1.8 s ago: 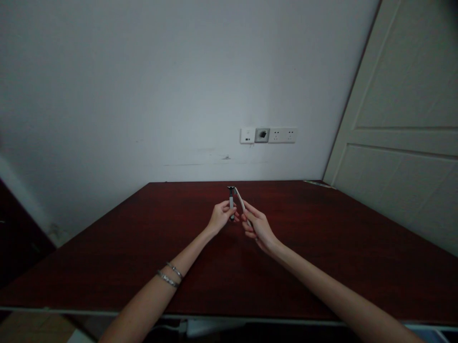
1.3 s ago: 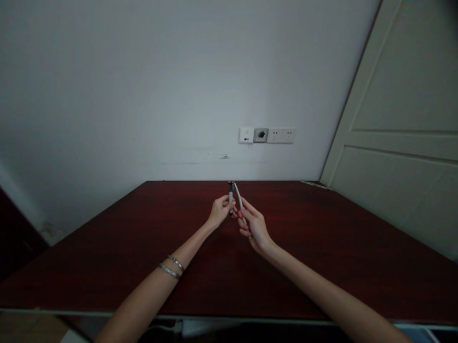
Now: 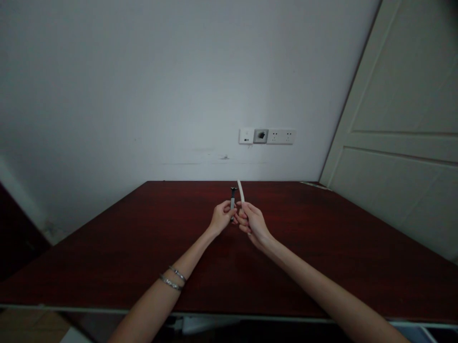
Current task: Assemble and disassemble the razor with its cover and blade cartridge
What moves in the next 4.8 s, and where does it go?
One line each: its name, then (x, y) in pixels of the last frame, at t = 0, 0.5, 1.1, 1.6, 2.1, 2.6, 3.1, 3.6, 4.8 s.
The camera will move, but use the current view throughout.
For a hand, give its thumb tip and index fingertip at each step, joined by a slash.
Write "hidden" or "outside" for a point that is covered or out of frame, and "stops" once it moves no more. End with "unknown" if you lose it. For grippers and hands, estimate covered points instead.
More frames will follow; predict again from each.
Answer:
right hand: (241, 205)/(239, 209) (241, 204)/(238, 208) (242, 207)/(239, 210) (239, 205)/(237, 209) (238, 207)/(237, 213) (237, 208)/(236, 211) (237, 208)/(237, 213) (236, 209)/(234, 214) (247, 195)/(245, 195)

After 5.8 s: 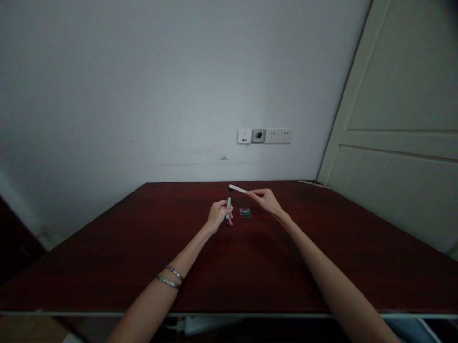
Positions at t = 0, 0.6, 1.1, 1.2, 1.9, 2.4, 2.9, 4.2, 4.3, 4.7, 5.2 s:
white toothbrush: (245, 192) (247, 192) (247, 188) (245, 192) (246, 190) (244, 195) (243, 198) (234, 212) (237, 208) (236, 206) (236, 204)
left hand: (234, 207)/(232, 209) (234, 207)/(232, 209) (233, 204)/(233, 199) (234, 205)/(233, 198) (235, 205)/(235, 199) (234, 204)/(232, 199) stops
right hand: (249, 193)/(247, 194) (249, 193)/(248, 195) (250, 191)/(245, 186) (248, 194)/(243, 187) (250, 197)/(243, 189) (252, 198)/(244, 191) (242, 202)/(242, 207) (234, 212)/(234, 219) (235, 211)/(235, 217) (235, 210)/(234, 216) (237, 207)/(235, 212)

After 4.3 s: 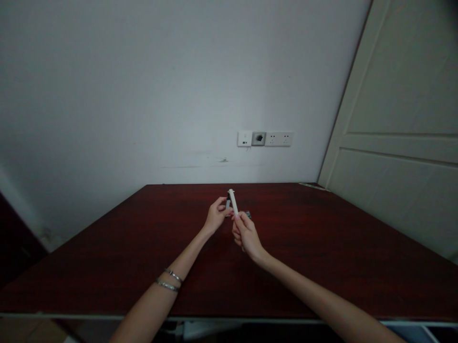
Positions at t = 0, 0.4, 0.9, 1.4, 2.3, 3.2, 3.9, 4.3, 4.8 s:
white toothbrush: (236, 212) (235, 209) (236, 207) (242, 201) (245, 201) (245, 204) (243, 195) (246, 194) (253, 194)
right hand: (235, 215)/(234, 221) (234, 214)/(233, 219) (236, 211)/(234, 216) (243, 206)/(240, 204) (250, 207)/(242, 200) (250, 207)/(241, 200) (247, 198)/(241, 191) (251, 198)/(245, 191) (256, 197)/(251, 190)

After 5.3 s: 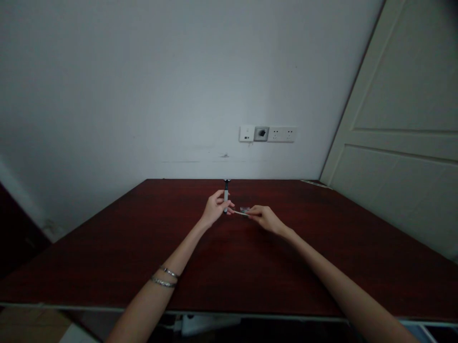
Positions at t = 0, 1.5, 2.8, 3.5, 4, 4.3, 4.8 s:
razor blade cartridge: (245, 210) (245, 210) (243, 210) (242, 204) (235, 207) (235, 207) (233, 203)
right hand: (249, 215)/(243, 215) (247, 208)/(245, 210) (246, 210)/(245, 212) (244, 204)/(243, 205) (238, 206)/(236, 207) (239, 207)/(236, 202) (241, 209)/(233, 205)

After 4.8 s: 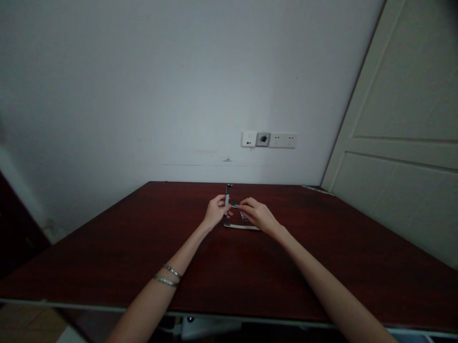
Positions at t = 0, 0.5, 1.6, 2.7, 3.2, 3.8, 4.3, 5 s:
razor blade cartridge: (235, 206) (237, 194) stops
left hand: (233, 205)/(229, 199) (231, 202)/(223, 198) (239, 213)/(232, 210) (239, 213)/(232, 208) (239, 213)/(232, 208) (239, 213)/(233, 209) (240, 212)/(234, 209) (234, 208)/(230, 208)
right hand: (243, 212)/(235, 209) (242, 194)/(239, 194) (240, 192)/(237, 192) (240, 193)/(237, 193) (239, 193)/(236, 194) (240, 193)/(236, 193) (240, 194)/(236, 194) (238, 196)/(235, 198)

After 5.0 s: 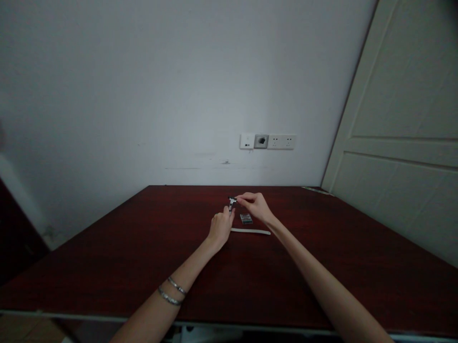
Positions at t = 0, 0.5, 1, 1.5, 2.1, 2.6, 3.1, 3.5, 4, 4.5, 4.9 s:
silver and black razor handle: (231, 207) (231, 207) (232, 205) (222, 206) (230, 203) (231, 212) (229, 213) (230, 218) (230, 218) hidden hidden
razor blade cartridge: (233, 198) (233, 198) (234, 197) (220, 191) (230, 189) (229, 203) (226, 205) (226, 207) hidden hidden hidden
small dark razor cover: hidden hidden hidden hidden (217, 216) (216, 215) (217, 214) (223, 210) (235, 212) stops
left hand: (233, 211)/(229, 212) (231, 211)/(228, 212) (234, 210)/(230, 210) (227, 197)/(230, 202) (228, 206)/(226, 203) (217, 221)/(219, 213) (217, 221)/(218, 217) (224, 215)/(228, 207) (233, 218)/(239, 208) (233, 220)/(238, 211) (234, 220)/(239, 207)
right hand: (238, 199)/(234, 201) (237, 201)/(232, 201) (239, 198)/(235, 199) (237, 201)/(237, 206) (230, 213)/(235, 220) (229, 220)/(232, 218) (227, 221)/(232, 218) (232, 207)/(237, 215) (241, 211)/(239, 215) stops

